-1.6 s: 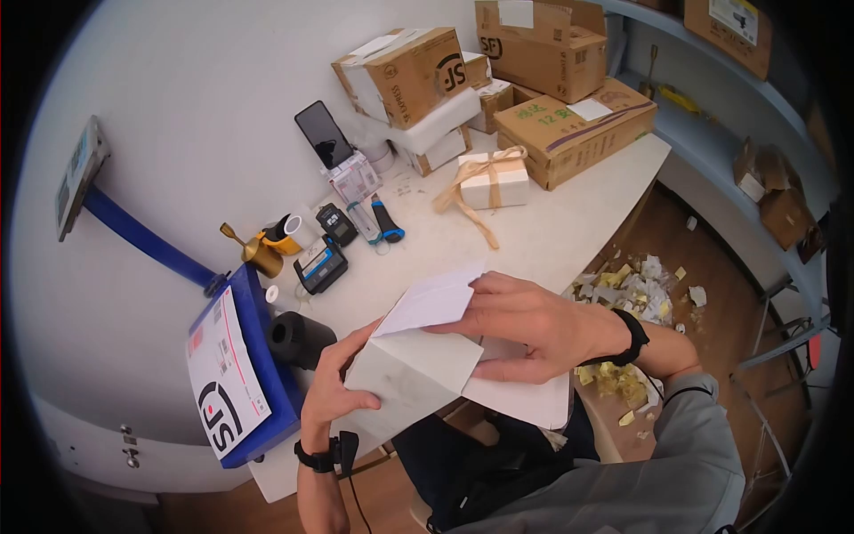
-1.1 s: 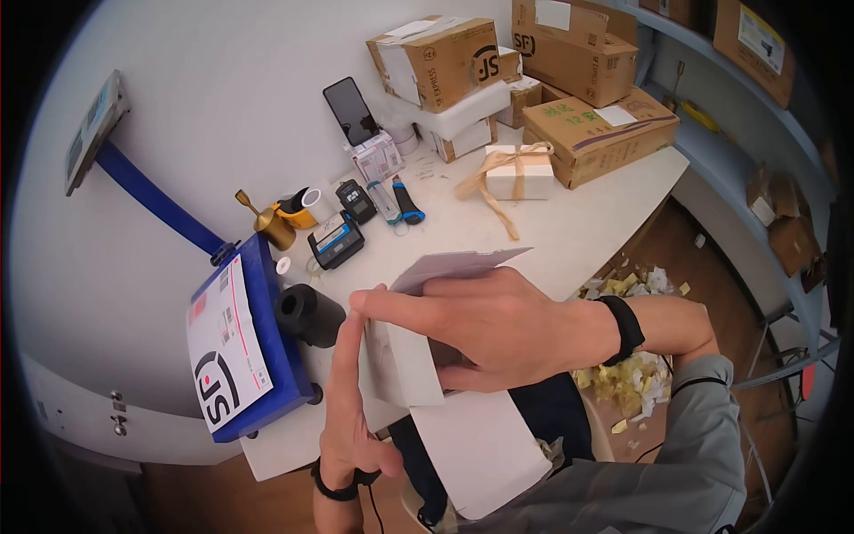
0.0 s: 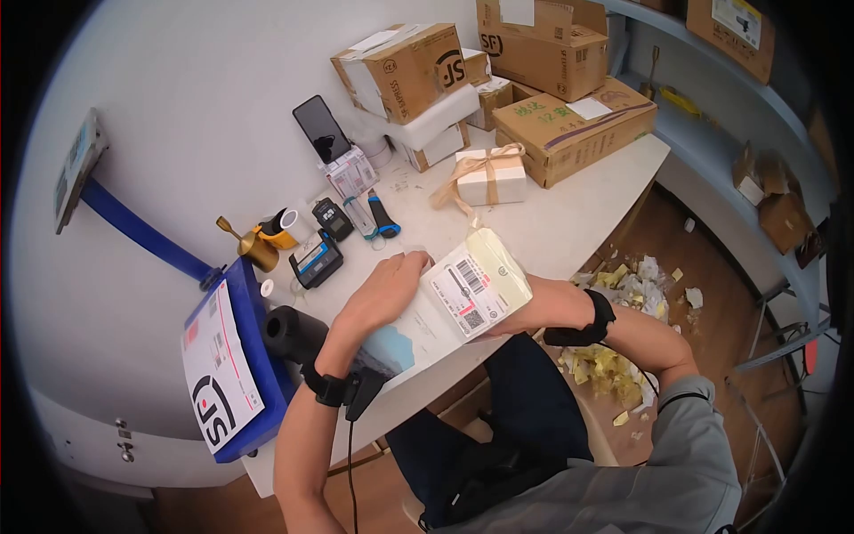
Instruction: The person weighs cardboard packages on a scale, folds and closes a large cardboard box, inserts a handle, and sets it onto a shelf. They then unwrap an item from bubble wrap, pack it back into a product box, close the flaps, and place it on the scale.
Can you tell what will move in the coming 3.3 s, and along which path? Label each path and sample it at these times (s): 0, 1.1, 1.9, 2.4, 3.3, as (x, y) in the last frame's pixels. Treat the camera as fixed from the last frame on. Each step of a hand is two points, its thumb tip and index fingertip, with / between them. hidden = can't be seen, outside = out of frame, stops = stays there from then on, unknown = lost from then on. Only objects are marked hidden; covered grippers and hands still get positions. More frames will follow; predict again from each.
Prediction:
white product box: (427, 318) (393, 357) (394, 399) (376, 351) (186, 317)
left hand: (413, 252)/(418, 267) (390, 278)/(413, 302) (312, 335)/(359, 326) (271, 344)/(309, 307) (210, 422)/(209, 429)
right hand: (460, 327)/(438, 304) (437, 316)/(418, 291) (494, 274)/(505, 242) (462, 411)/(437, 312) (255, 314)/(190, 270)

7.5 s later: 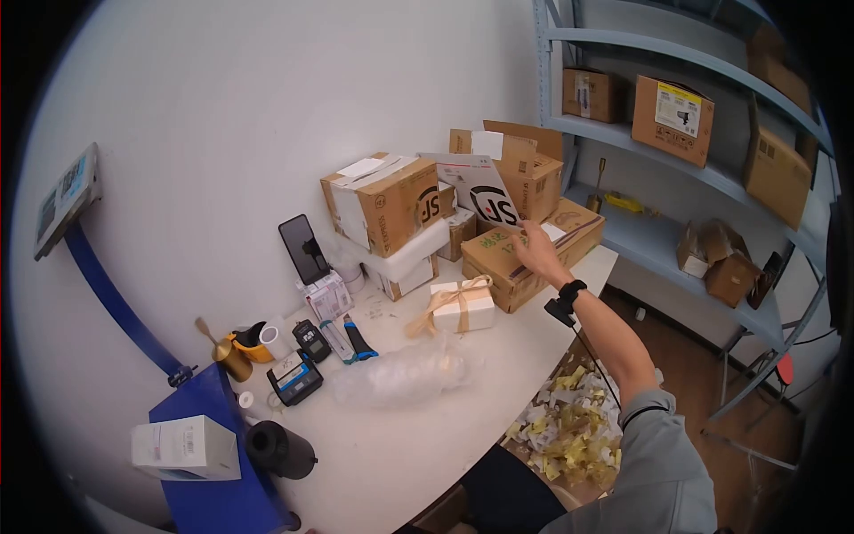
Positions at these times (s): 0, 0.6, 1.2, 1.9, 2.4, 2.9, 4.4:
bubble wrap sheet: (404, 375) (404, 375) (394, 375) (407, 470) (428, 451) (425, 442) (420, 437)
yellow and pink item in plastic sleeve: hidden hidden hidden hidden (386, 470) (377, 453) (397, 464)

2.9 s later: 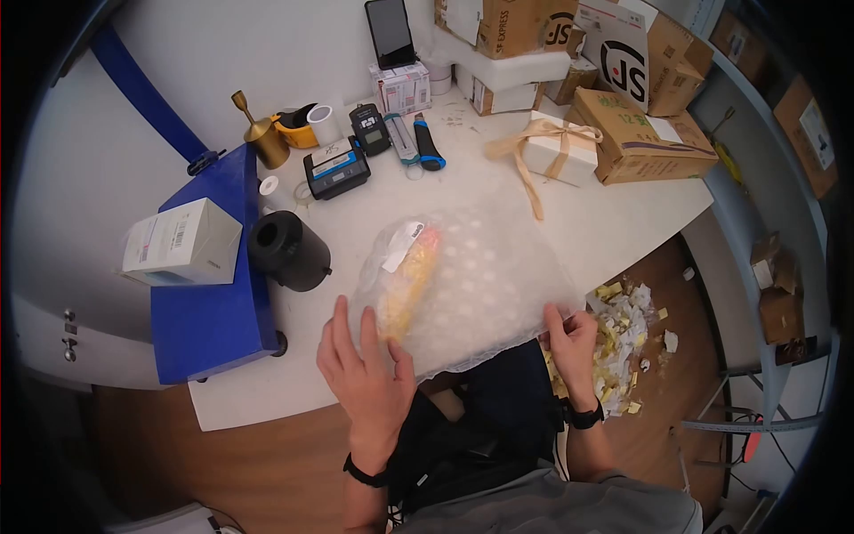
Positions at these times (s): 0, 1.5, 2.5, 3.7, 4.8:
bubble wrap sheet: (467, 287) (473, 280) (473, 280) (457, 269) (473, 271)
yellow and pink item in plastic sleeve: (408, 283) (429, 305) (494, 271) (478, 297) (470, 323)
left hand: (395, 343)/(362, 310) (410, 356)/(428, 330) (462, 378)/(399, 331) (426, 371)/(423, 345) (439, 373)/(432, 346)
right hand: (550, 305)/(543, 322) (477, 269)/(414, 266) (496, 269)/(498, 230) (501, 310)/(470, 264) (489, 334)/(469, 303)

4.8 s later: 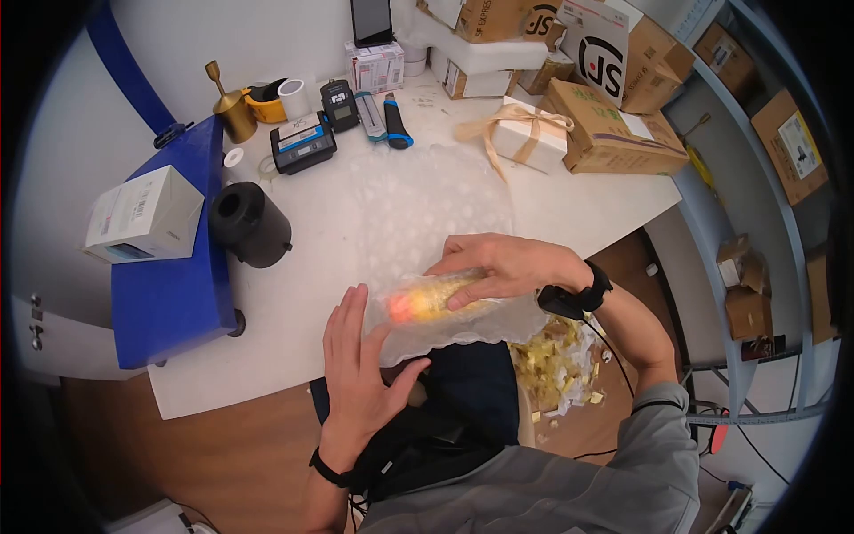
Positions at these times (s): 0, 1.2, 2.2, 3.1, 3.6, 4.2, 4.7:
white product box: (145, 216) (145, 216) (145, 216) (145, 216) (145, 216) (140, 253) (108, 261)
bubble wrap sheet: (438, 247) (419, 254) (422, 253) (426, 249) (403, 249) (392, 250) (392, 247)
left hand: (401, 352)/(394, 322) (374, 292)/(387, 270) (407, 319)/(403, 257) (397, 229)/(377, 222) (346, 224)/(361, 178) (147, 213)/(139, 210) (91, 264)/(69, 245)
right hand: (454, 312)/(432, 280) (475, 264)/(466, 262) (452, 300)/(432, 237) (438, 238)/(431, 209) (432, 278)/(410, 214) (439, 277)/(417, 219) (439, 274)/(420, 216)

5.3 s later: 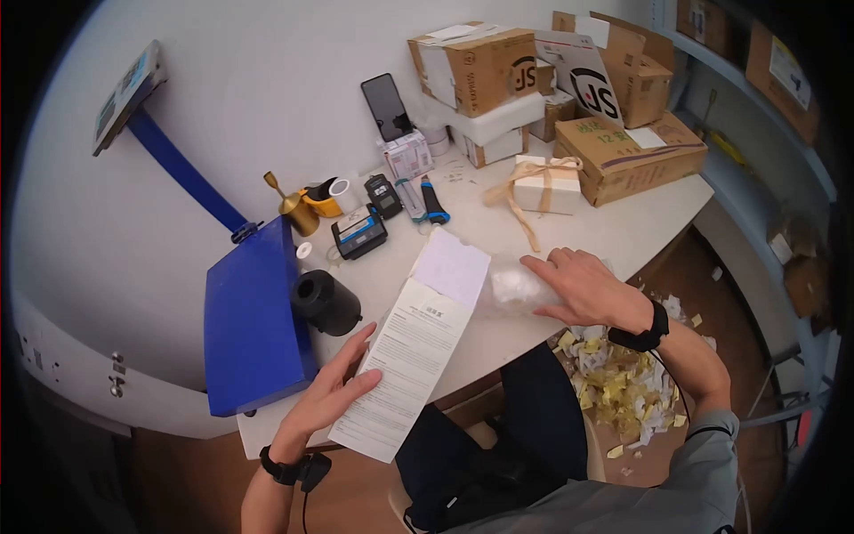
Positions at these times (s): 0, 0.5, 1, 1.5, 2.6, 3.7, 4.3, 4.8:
white product box: (403, 363) (413, 354) (426, 349) (414, 358) (406, 373) stops
bubble wrap sheet: (523, 284) (548, 278) (548, 276) (491, 234) (473, 295) (472, 282) (463, 288) (463, 293)
left hand: (381, 374)/(370, 326) (471, 304)/(426, 249) (468, 282)/(436, 232) (409, 265)/(411, 294) (424, 281)/(430, 258) (426, 279)/(422, 252) stops
right hand: (541, 311)/(531, 261) (578, 307)/(570, 258) (578, 306)/(572, 256) (517, 273)/(521, 214) (500, 312)/(470, 276) (504, 293)/(470, 254) (467, 292)/(457, 285) (476, 305)/(462, 293)

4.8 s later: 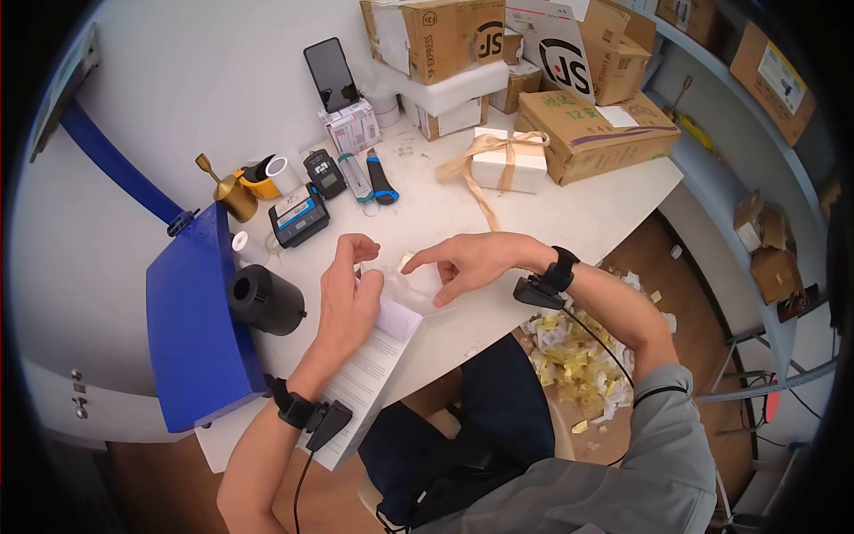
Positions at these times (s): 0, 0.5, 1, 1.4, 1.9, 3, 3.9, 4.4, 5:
white product box: (364, 374) (363, 375) (362, 376) (364, 370) (368, 368) (380, 362) (361, 376) (357, 376) (355, 382)
left hand: (368, 275)/(368, 246) (371, 274)/(370, 246) (368, 266)/(366, 247) (359, 244)/(359, 247) (340, 239)/(369, 253) (381, 284)/(386, 295) (379, 283)/(366, 251) (366, 277)/(375, 278) (352, 276)/(362, 275)
right hand: (432, 299)/(415, 285) (402, 288)/(390, 275) (389, 313)/(399, 310) (404, 286)/(398, 293) (430, 310)/(428, 281) (447, 304)/(450, 291) (426, 293)/(429, 288) (420, 312)/(424, 301) (395, 313)/(413, 287)

